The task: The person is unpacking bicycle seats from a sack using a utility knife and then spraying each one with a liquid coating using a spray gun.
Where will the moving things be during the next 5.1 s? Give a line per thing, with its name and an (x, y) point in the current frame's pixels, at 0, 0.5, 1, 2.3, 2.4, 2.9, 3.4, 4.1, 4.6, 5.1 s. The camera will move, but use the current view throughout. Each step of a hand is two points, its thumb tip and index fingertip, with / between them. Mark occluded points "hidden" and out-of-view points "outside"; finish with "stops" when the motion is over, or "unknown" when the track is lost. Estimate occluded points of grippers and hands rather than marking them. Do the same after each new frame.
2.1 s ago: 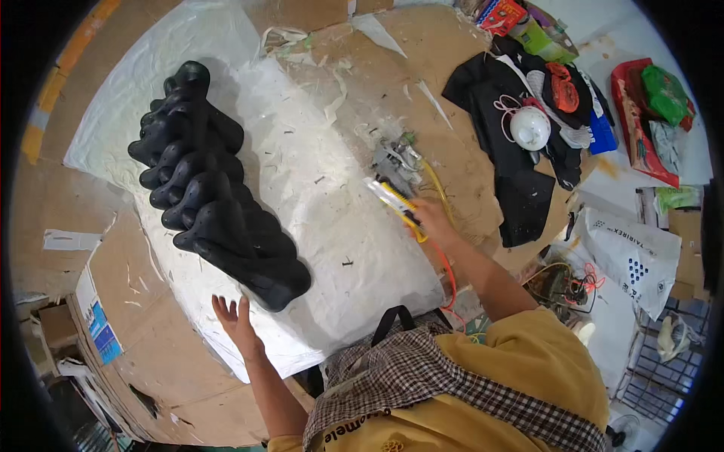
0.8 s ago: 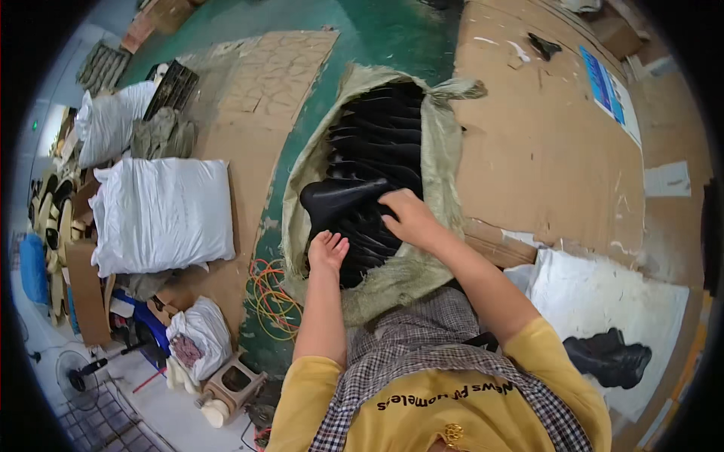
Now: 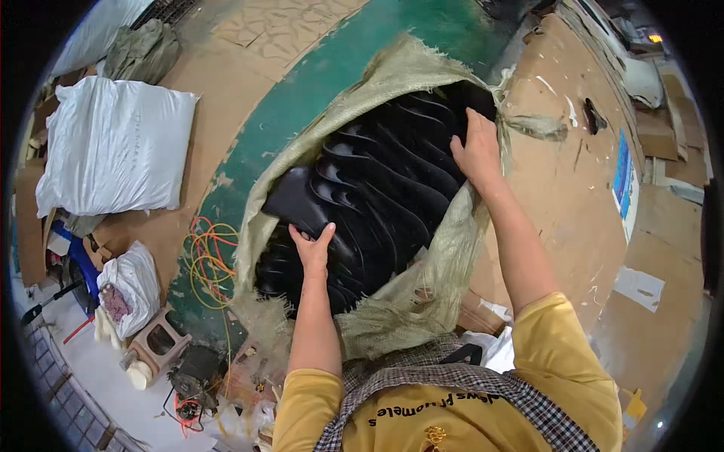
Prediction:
stack of black bicycle seats: (379, 175) (383, 177) (395, 177) (374, 258) (367, 255) (356, 239) (399, 328) outside (496, 445) (497, 451)
left hand: (328, 226)/(292, 225) (344, 228)/(337, 220) (357, 216)/(354, 206) (195, 217)/(213, 189) (272, 251)/(272, 225) (308, 275)/(309, 255) (241, 312)/(260, 270) outside outside/(495, 444) (458, 444)/(488, 428)
right hand: (457, 137)/(467, 112) (470, 124)/(477, 104) (444, 143)/(459, 106) (386, 203)/(406, 138) (397, 204)/(415, 162) (393, 218)/(405, 184) (415, 254)/(442, 194) outside (498, 445)/(500, 445) outside

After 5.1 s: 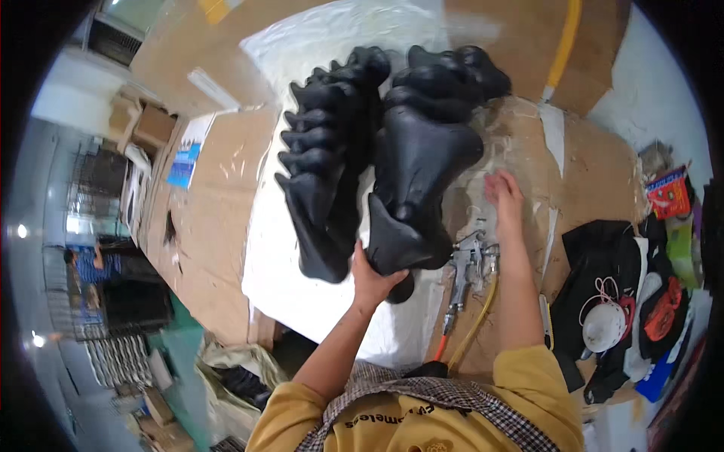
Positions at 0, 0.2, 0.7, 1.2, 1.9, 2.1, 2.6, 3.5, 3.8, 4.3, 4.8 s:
green woven sack: (240, 382) (240, 382) (240, 382) (240, 382) (248, 390) (253, 388) (250, 390) (263, 390) stops
stack of black bicycle seats: (428, 158) (431, 163) (441, 167) stops
stack of black bicycle seats: hidden hidden hidden (261, 411) (261, 411) (261, 411) (261, 411) (269, 413) (267, 414) (268, 414) (276, 412)
left hand: (404, 273)/(360, 240) (407, 280)/(366, 245) (305, 333)/(302, 324) (291, 402)/(291, 400) (319, 424)/(326, 427) (321, 426)/(330, 428) (305, 427)/(310, 426) (314, 424)/(316, 425) (305, 422)/(310, 423) (298, 435)/(305, 429) (311, 428)/(318, 423)
right hand: (496, 177)/(493, 171) (467, 239)/(472, 227) (462, 252)/(470, 234) (253, 373)/(253, 369) (285, 383)/(278, 375) (286, 388)/(277, 378) (289, 388)/(275, 381) (286, 385)/(275, 378) (286, 388)/(277, 382) (288, 384)/(277, 377) (289, 384)/(280, 376)

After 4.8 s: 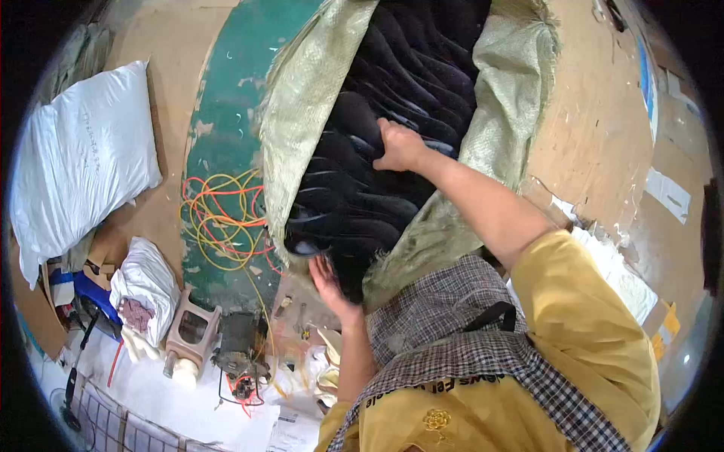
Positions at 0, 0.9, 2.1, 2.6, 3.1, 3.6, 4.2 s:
stack of black bicycle seats: (345, 192) (346, 182) (649, 345) (624, 330) (625, 320) (623, 307) (620, 313)
left hand: (324, 273)/(314, 251) (321, 256)/(305, 234) (645, 336)/(665, 300) (596, 319)/(618, 297) (581, 311)/(603, 285) (627, 246)/(621, 242) (628, 310)/(626, 314)
right hand: (381, 163)/(386, 126) (384, 170)/(385, 133) (629, 322)/(637, 321) (612, 336)/(614, 341) (609, 323)/(615, 323) (600, 346)/(605, 346) (598, 345)/(605, 344)

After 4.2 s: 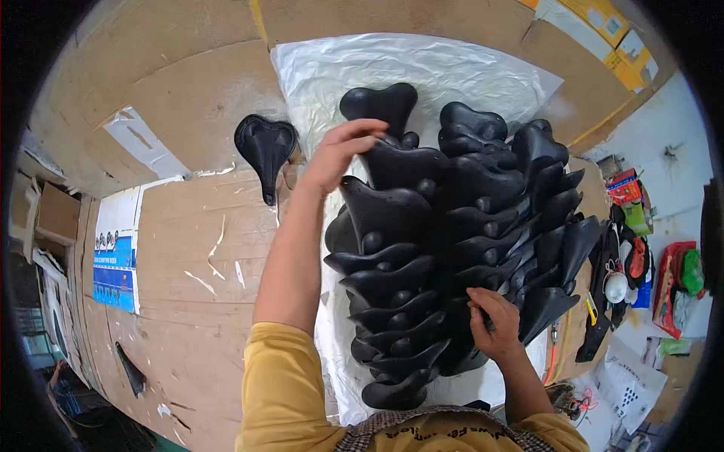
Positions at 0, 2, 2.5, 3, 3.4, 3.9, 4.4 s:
metal spray gun: hidden (553, 284) (551, 432) outside outside outside outside
stack of black bicycle seats: (390, 260) (405, 324) stops
black bicycle seat: (265, 148) outside (382, 401) (380, 372) (287, 343) (149, 368) (149, 368)
left hand: (368, 143)/(376, 130) outside outside/(366, 441) (360, 420)/(351, 390) (281, 398)/(272, 379) (353, 366)/(343, 343) (358, 394)/(361, 385)
right hand: (478, 307)/(474, 295) (554, 308)/(567, 291) outside/(559, 434) outside outside outside outside

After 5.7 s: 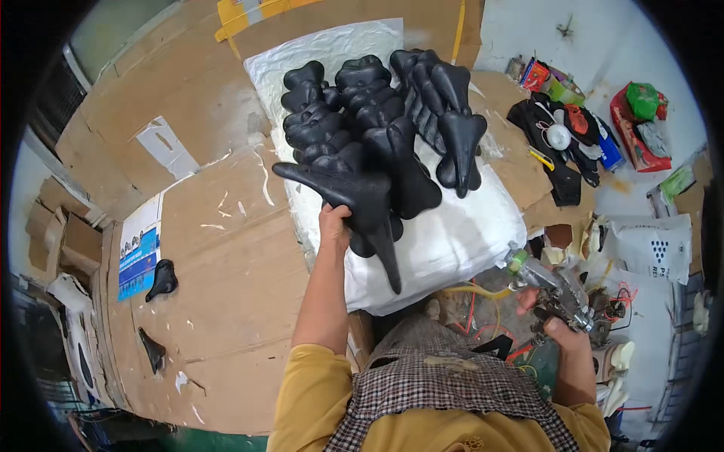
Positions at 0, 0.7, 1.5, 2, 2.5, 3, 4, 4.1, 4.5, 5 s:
metal spray gun: (550, 289) (550, 281) (515, 286) (503, 265) (505, 256) (487, 257) (498, 213) (489, 228) (476, 212) (419, 225)
black bicycle seat: (343, 189) (263, 187) (201, 189) stops
black bicycle seat: (379, 237) (338, 235) (256, 211) stops
black bicycle seat: hidden hidden (361, 204) (304, 193) (273, 180) (238, 307) stops
black bicycle seat: hidden hidden hidden (350, 181) (343, 193) (269, 262) stops
black bicycle seat: hidden hidden hidden hidden hidden (349, 198) (274, 201) (271, 199) (324, 171) (211, 275)
left hand: (348, 212)/(348, 197) (322, 246)/(329, 235) (357, 228)/(356, 218) (281, 208)/(285, 188) (258, 203)/(252, 186) (301, 245)/(296, 240) (266, 210)/(267, 192) (257, 203)/(261, 185) (310, 180)/(310, 165) (204, 271)/(194, 275)
right hand: (549, 321)/(542, 266) (547, 322)/(540, 264) (514, 306)/(509, 270) (506, 283)/(499, 248) (503, 279)/(498, 244) (486, 274)/(480, 245) (487, 242)/(486, 205) (485, 250)/(482, 215) (471, 232)/(470, 204) (419, 243)/(415, 219)

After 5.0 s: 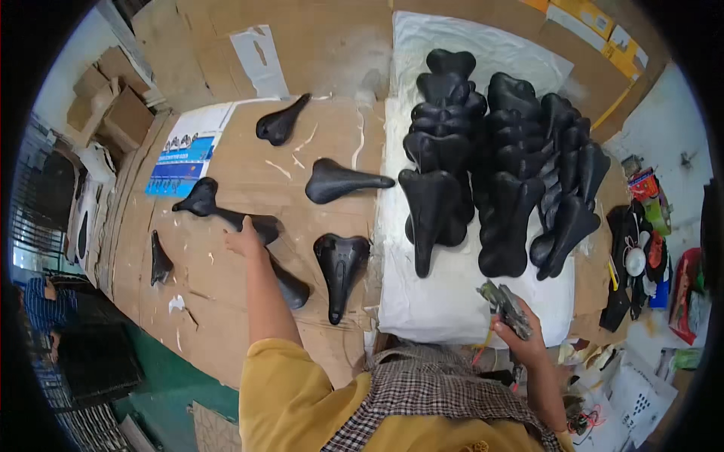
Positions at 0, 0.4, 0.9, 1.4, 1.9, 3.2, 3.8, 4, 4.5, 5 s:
metal spray gun: (506, 308) (493, 303) (486, 297) (490, 303) (474, 297) (528, 371) (554, 361) (552, 359) (566, 341) (572, 343)
black bicycle seat: (339, 181) (339, 181) (339, 183) (339, 185) (235, 175) stops
black bicycle seat: (252, 225) (223, 280) stops
black bicycle seat: (428, 208) (423, 211) (347, 183) (221, 114) (221, 114) (221, 114) (221, 114) (221, 114) (221, 114) hidden
black bicycle seat: hidden hidden (433, 204) (433, 204) (433, 204) (446, 202) (369, 216) (422, 200) (452, 187) (255, 121)
left hand: (246, 221)/(233, 219) (407, 195)/(405, 172) (298, 180)/(302, 168) (315, 196)/(313, 196) (308, 243)/(299, 244) (413, 211)/(417, 198) (344, 216)/(350, 201) (387, 196)/(394, 188) (418, 193)/(423, 188) (323, 145)/(328, 139)
right hand: (497, 328)/(503, 298) (485, 322)/(490, 293) (481, 313)/(484, 286) (482, 321)/(489, 292) (469, 315)/(473, 285) (519, 386)/(534, 357) (538, 382)/(555, 349) (535, 381)/(549, 347) (551, 364)/(563, 328) (551, 365)/(568, 326)

